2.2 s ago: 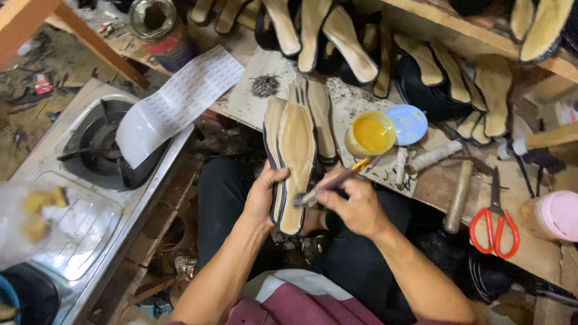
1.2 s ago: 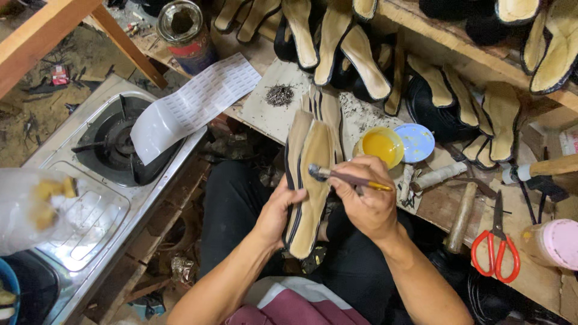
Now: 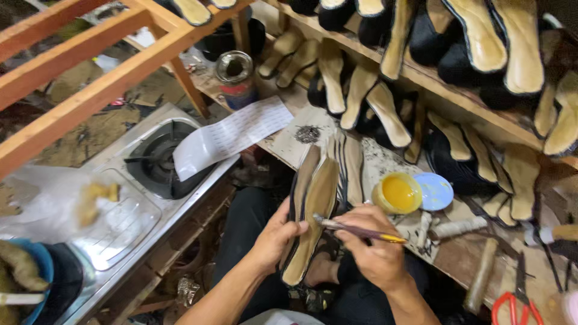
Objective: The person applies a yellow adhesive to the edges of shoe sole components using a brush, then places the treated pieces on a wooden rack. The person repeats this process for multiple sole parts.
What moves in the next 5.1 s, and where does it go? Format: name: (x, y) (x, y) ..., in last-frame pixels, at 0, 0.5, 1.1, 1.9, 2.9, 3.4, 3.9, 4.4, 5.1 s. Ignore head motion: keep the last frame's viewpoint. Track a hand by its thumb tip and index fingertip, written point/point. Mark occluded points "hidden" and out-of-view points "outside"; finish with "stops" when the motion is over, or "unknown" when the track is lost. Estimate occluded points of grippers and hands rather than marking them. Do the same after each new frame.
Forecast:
purple-handled glue brush: (359, 231) (365, 254) (355, 261) (368, 254) (411, 198) (404, 213) (366, 219) (329, 253) (426, 195)
tan insole with black edging: (312, 219) (131, 11) (133, 1) (154, 27) stops
tan insole with black edging: (303, 181) (108, 15) (149, 28) (159, 78) (296, 247) (308, 251) (314, 253) (308, 226) (294, 242)
left hand: (304, 226)/(307, 192) outside outside (185, 105)/(180, 68) (299, 250)/(308, 213) (307, 257)/(319, 212) (314, 253)/(328, 211) (290, 204)/(314, 190) (288, 222)/(304, 206)
right hand: (340, 229)/(344, 219) (346, 253)/(349, 244) (336, 256)/(338, 248) (355, 258)/(359, 250) (402, 195)/(405, 194) (392, 217)/(390, 211) (348, 223)/(352, 215) (318, 262)/(321, 252) (413, 198)/(419, 196)

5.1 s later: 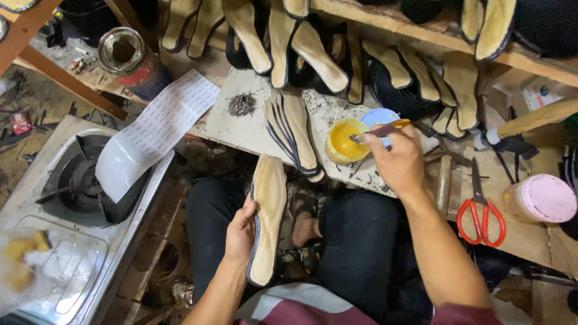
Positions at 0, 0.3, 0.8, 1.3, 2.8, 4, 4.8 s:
purple-handled glue brush: (379, 132) (371, 146) (311, 202) (304, 206) (333, 173) (324, 214) (308, 238)
tan insole with black edging: (266, 219) (273, 221) (270, 216) (276, 215) (278, 184) (270, 172) (270, 186)
left hand: (253, 203)/(266, 180) (262, 211)/(275, 179) (261, 203)/(274, 173) (265, 203)/(278, 172) (266, 182)/(268, 151) (253, 172)/(251, 139) (253, 188)/(258, 154)
right hand: (368, 138)/(373, 134) (356, 156)/(355, 148) (303, 212)/(303, 205) (299, 217)/(297, 208) (315, 187)/(314, 178) (301, 224)/(305, 211) (292, 243)/(294, 231)

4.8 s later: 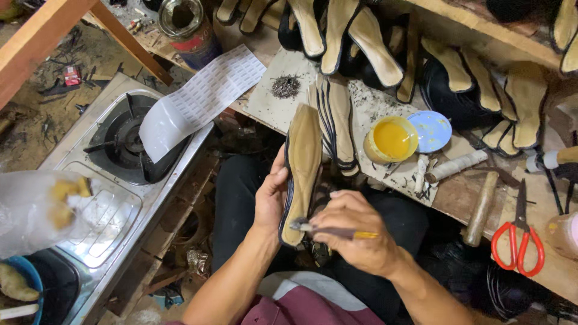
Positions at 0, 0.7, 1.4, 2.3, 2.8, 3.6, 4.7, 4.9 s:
purple-handled glue brush: (334, 231) (389, 191) (372, 206) (354, 219) (367, 231) (405, 203) (338, 194) (335, 200)
tan insole with black edging: (300, 173) (241, 141) outside (42, 12) stops
stack of tan insoles: (334, 122) (334, 122) (334, 122) (334, 122) (332, 123) (342, 240) (298, 172) (296, 176)
left hand: (286, 172)/(294, 140) (226, 145)/(202, 104) outside (245, 114)/(231, 131) (343, 153)/(311, 135) (294, 275)/(315, 246) (313, 189)/(304, 156) (306, 188)/(293, 154)
right hand: (317, 233)/(321, 221) (369, 195)/(371, 186) (352, 208)/(353, 198) (339, 225)/(340, 217) (351, 235)/(352, 228) (383, 228)/(389, 187) (314, 225)/(333, 185) (314, 230)/(331, 187)

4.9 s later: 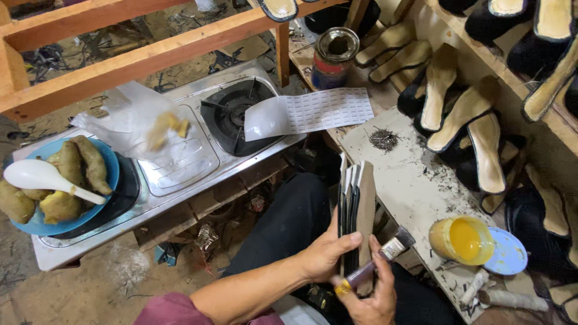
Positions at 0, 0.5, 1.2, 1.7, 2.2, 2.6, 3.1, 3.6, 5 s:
purple-handled glue brush: (374, 263) (350, 267) (385, 256) (355, 251) (368, 266) (494, 270) (475, 240) (479, 258) (338, 279)
stack of tan insoles: (356, 221) (334, 227) (336, 215) (326, 206) (328, 198) (329, 225) (337, 233) (342, 237) (354, 218)
tan insole with black edging: hidden hidden hidden hidden hidden (330, 229) (336, 237) (341, 243) (357, 223)
left hand: (357, 237)/(355, 199) (328, 200)/(320, 155) (317, 174)/(315, 146) (310, 162)/(308, 139) (327, 211)/(338, 202) (319, 233)/(329, 226) (324, 241)/(336, 230) (326, 245)/(340, 238) (342, 231)/(353, 219)
right hand: (337, 277)/(378, 250) (324, 287)/(351, 259) (359, 267)/(393, 246) (320, 259)/(357, 241) (347, 269)/(368, 256) (482, 262)/(483, 254) (460, 239)/(472, 243) (463, 255)/(463, 247) (331, 289)/(339, 281)

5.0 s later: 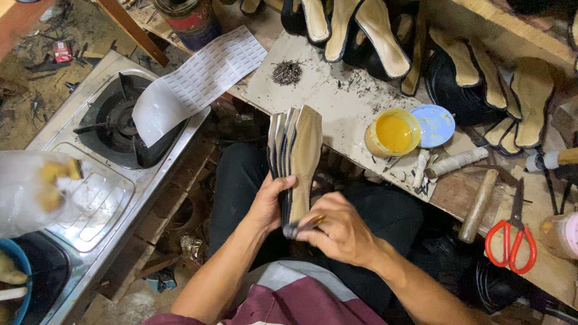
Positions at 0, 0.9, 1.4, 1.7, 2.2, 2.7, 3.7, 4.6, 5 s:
purple-handled glue brush: (305, 225) (431, 130) (382, 154) (388, 144) (347, 190) (336, 203) (344, 217) (350, 200) (399, 168)
stack of tan insoles: (294, 164) (283, 176) (302, 186) (303, 187) (302, 173) (297, 156) (300, 156) (303, 168) (307, 194)
tan insole with black edging: (304, 164) (291, 179) (309, 191) (310, 192) (311, 177) (309, 157) (311, 155) (315, 169) (317, 200)
left hand: (292, 180)/(301, 162) (274, 185)/(292, 176) (290, 192)/(310, 185) (289, 194)/(310, 185) (293, 181)/(313, 176) (294, 165)/(305, 155) (293, 163)/(312, 160) (296, 179)/(310, 164) (297, 209)/(312, 190)
right hand: (303, 237)/(306, 227) (418, 136)/(424, 131) (365, 160)/(372, 151) (367, 149)/(374, 139) (337, 201)/(336, 194) (324, 216)/(324, 208) (330, 228)/(333, 216) (328, 201)/(336, 192) (375, 158)/(390, 152)

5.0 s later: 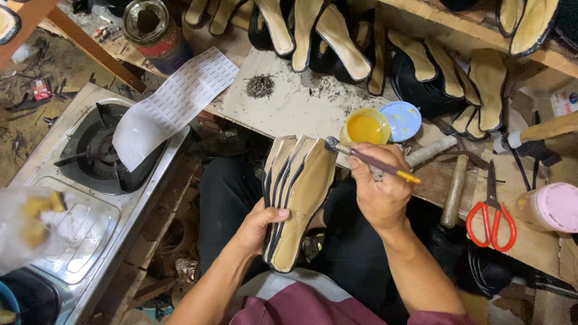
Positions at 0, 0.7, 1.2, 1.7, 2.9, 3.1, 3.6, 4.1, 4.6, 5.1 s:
purple-handled glue brush: (372, 162) (328, 201) (320, 187) (316, 183) (24, 33) outside outside (215, 109) (406, 110) (407, 121)
stack of tan insoles: (293, 199) (271, 182) (227, 159) (208, 157) (240, 172) (237, 174) (243, 175) (239, 175) (248, 185) (258, 188)
tan insole with black edging: (303, 203) (289, 183) (274, 150) (280, 149) (42, 49) (37, 39) (36, 38) (27, 41) (27, 41) hidden
left hand: (284, 214)/(298, 194) (263, 191)/(284, 181) (248, 172)/(241, 152) (245, 171)/(234, 150) (250, 177)/(242, 156) (248, 179)/(239, 157) (251, 180)/(247, 157) (241, 181)/(238, 158) (246, 194)/(256, 179) (251, 193)/(269, 183)
right hand: (349, 155)/(361, 147) (315, 204)/(318, 195) (307, 204)/(315, 176) (298, 206)/(313, 169) (48, 79)/outside (8, 55)/outside (34, 42)/outside (206, 123)/(200, 103) (395, 114)/(398, 112) (394, 126)/(398, 121)

